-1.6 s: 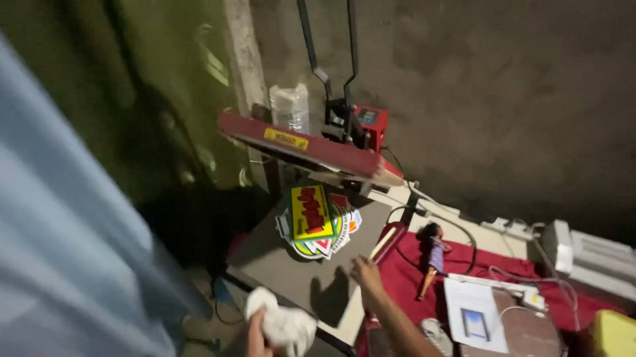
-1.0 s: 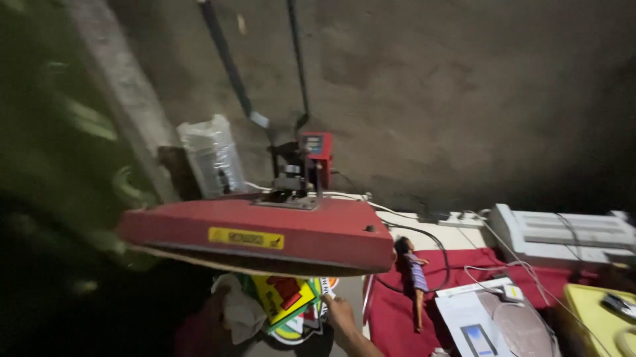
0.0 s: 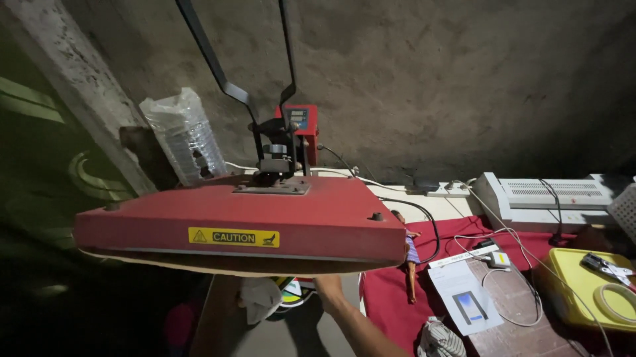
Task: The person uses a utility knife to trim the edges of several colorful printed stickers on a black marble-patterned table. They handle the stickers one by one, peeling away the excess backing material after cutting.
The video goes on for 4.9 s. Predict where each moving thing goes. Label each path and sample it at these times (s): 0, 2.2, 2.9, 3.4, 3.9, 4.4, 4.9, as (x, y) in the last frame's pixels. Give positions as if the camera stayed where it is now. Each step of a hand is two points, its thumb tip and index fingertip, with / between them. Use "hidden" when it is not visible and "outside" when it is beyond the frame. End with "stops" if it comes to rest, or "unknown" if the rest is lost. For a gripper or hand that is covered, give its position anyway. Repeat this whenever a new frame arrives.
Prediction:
yellow and green Mang Inasar sticker: (282, 283) outside outside outside outside outside outside
oval Malapit na Due sticker: (292, 294) outside outside outside outside outside outside
stack of colorful printed stickers: (295, 294) outside outside outside outside outside outside
white cloth rag: (259, 297) hidden hidden outside outside outside outside
right hand: (309, 263)/(310, 259) outside outside outside outside outside outside

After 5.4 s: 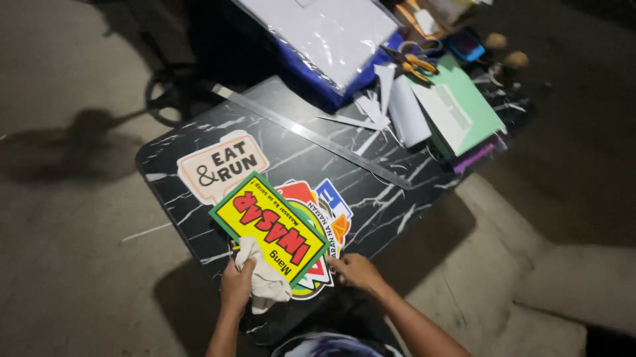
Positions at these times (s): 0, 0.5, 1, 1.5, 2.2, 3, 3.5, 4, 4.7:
yellow and green Mang Inasar sticker: (269, 229) (271, 216) (266, 232) (266, 232) (249, 227) (321, 205) (336, 208) (348, 205) (368, 149)
oval Malapit na Due sticker: (299, 248) (312, 236) (283, 256) stops
stack of colorful printed stickers: (308, 220) (325, 214) (309, 226) stops
white cloth rag: (262, 278) (282, 257) (420, 183) (433, 168) stops
yellow and black utility knife: (235, 247) (245, 251) (352, 239) (365, 211) (363, 207) (382, 204) (401, 232) (400, 245) (415, 146)
left hand: (250, 257)/(250, 254) (274, 252)/(256, 254) (346, 225)/(351, 223) (362, 208)/(367, 196) (236, 240)/(220, 246) (299, 229)/(299, 225) (274, 237)/(273, 206) (282, 244)/(274, 209) (278, 241)/(276, 231)
right hand: (331, 257)/(335, 268) (370, 259)/(358, 234) (426, 192)/(414, 169) (377, 229)/(365, 209) (354, 216)/(362, 223) (369, 213)/(366, 213) (394, 215)/(383, 204) (388, 227)/(379, 219) (403, 160)/(401, 157)

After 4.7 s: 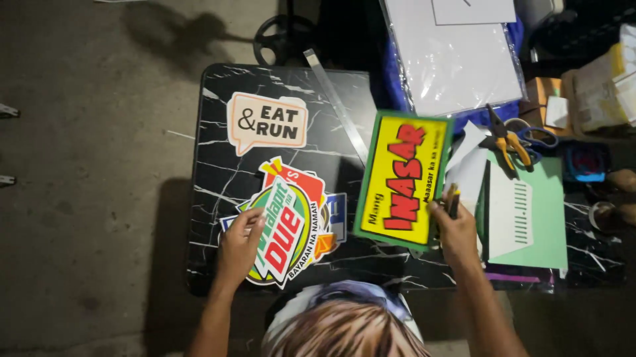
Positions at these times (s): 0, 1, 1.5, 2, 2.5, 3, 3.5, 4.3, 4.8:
yellow and green Mang Inasar sticker: (403, 179) (261, 129) (261, 131) (261, 131) (261, 131) (261, 131) (252, 121) (299, 251) (300, 252)
yellow and black utility knife: (452, 202) (386, 219) (368, 228) (356, 237) (362, 238) (372, 247) (388, 252) (396, 243) (392, 237)
left hand: (263, 221)/(269, 211) (216, 130)/(215, 123) (242, 185)/(238, 189) (248, 219)/(236, 208) (240, 203)/(243, 203) (241, 172)/(226, 166) (206, 137)/(202, 136) (244, 172)/(248, 165) (244, 171)/(249, 163)
right hand: (432, 210)/(432, 205) (372, 220)/(371, 213) (358, 229)/(357, 227) (347, 245)/(346, 244) (349, 245)/(348, 245) (361, 250)/(365, 240) (386, 261)/(386, 241) (406, 244)/(391, 225) (404, 235)/(384, 225)

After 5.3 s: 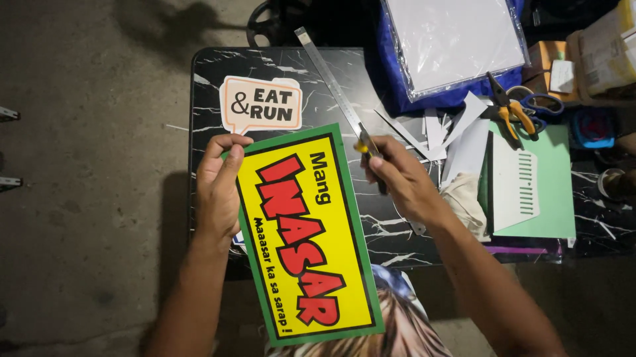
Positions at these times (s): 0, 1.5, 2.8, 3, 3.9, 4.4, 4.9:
yellow and black utility knife: (371, 157) (347, 144) (339, 167) (340, 173) (344, 192) (345, 200) (347, 208)
left hand: (238, 146)/(245, 143) (241, 151)/(249, 147) (234, 156)/(243, 153) (234, 156)/(242, 154) (233, 158)/(240, 155) stops
right hand: (373, 159)/(361, 154) (343, 150)/(331, 137) (339, 178)/(326, 167) (339, 182)/(328, 172) (344, 200)/(333, 188) (344, 209)/(335, 197) (347, 216)/(337, 203)

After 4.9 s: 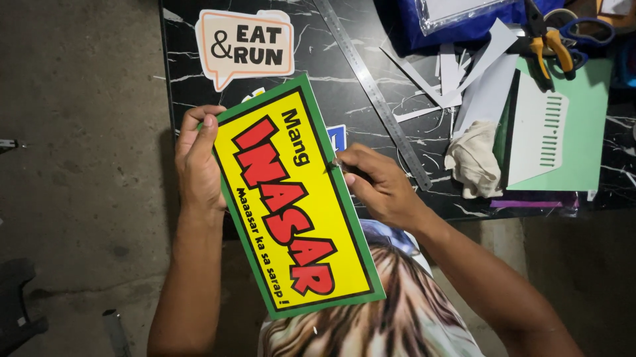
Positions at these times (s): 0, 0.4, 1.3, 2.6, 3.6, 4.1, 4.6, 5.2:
yellow and green Mang Inasar sticker: (292, 198) (292, 198) (290, 199) (285, 198) (276, 204) (277, 209) (269, 211) (267, 208)
yellow and black utility knife: (346, 169) (346, 175) (349, 193) (356, 219) (359, 244) (399, 229) (366, 236) (401, 205)
left hand: (210, 117)/(218, 113) (208, 118)/(217, 113) (205, 121)/(213, 115) (201, 122)/(209, 118) (192, 141)/(199, 135) (185, 151)/(193, 146) (179, 146)/(185, 135) (172, 139)/(177, 126)
right hand: (345, 177)/(334, 163) (347, 184)/(334, 171) (350, 203)/(338, 188) (357, 226)/(343, 214) (365, 249)/(348, 236) (393, 249)/(377, 243) (345, 257)/(351, 216) (381, 207)/(374, 191)

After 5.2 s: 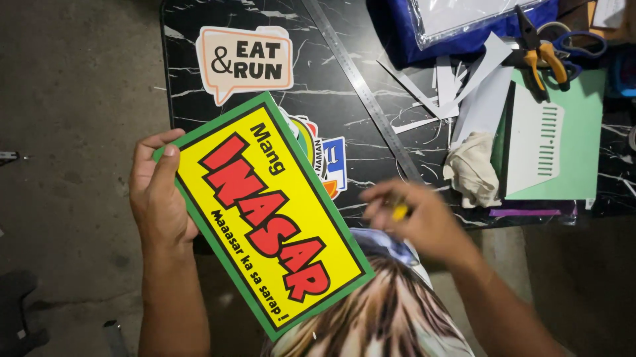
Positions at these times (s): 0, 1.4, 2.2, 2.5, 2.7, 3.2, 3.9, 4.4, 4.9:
yellow and green Mang Inasar sticker: (264, 214) (358, 179) (356, 195) (350, 193) (341, 194) (232, 62) (226, 60) stops
oval Malapit na Due sticker: (300, 141) (300, 141) (300, 141) (300, 141) (300, 141) (300, 141) (300, 141) (236, 167) (196, 273)
yellow and black utility knife: (397, 210) (522, 164) (485, 179) (486, 170) (469, 163) (409, 161) (384, 193) (379, 196) (403, 213)
left hand: (171, 147)/(177, 135) (248, 200)/(236, 179) (286, 129)/(278, 88) (239, 143)/(252, 138) (236, 164)/(269, 162) (181, 88)/(184, 78) (250, 154)/(231, 146) (235, 142)/(229, 141) (238, 151)/(241, 139)
right hand: (378, 213)/(371, 196) (488, 161)/(484, 152) (448, 176)/(442, 170) (460, 163)/(452, 156) (444, 157)/(437, 154) (405, 166)/(404, 151) (381, 187)/(376, 168) (379, 190)/(370, 175) (404, 199)/(385, 188)

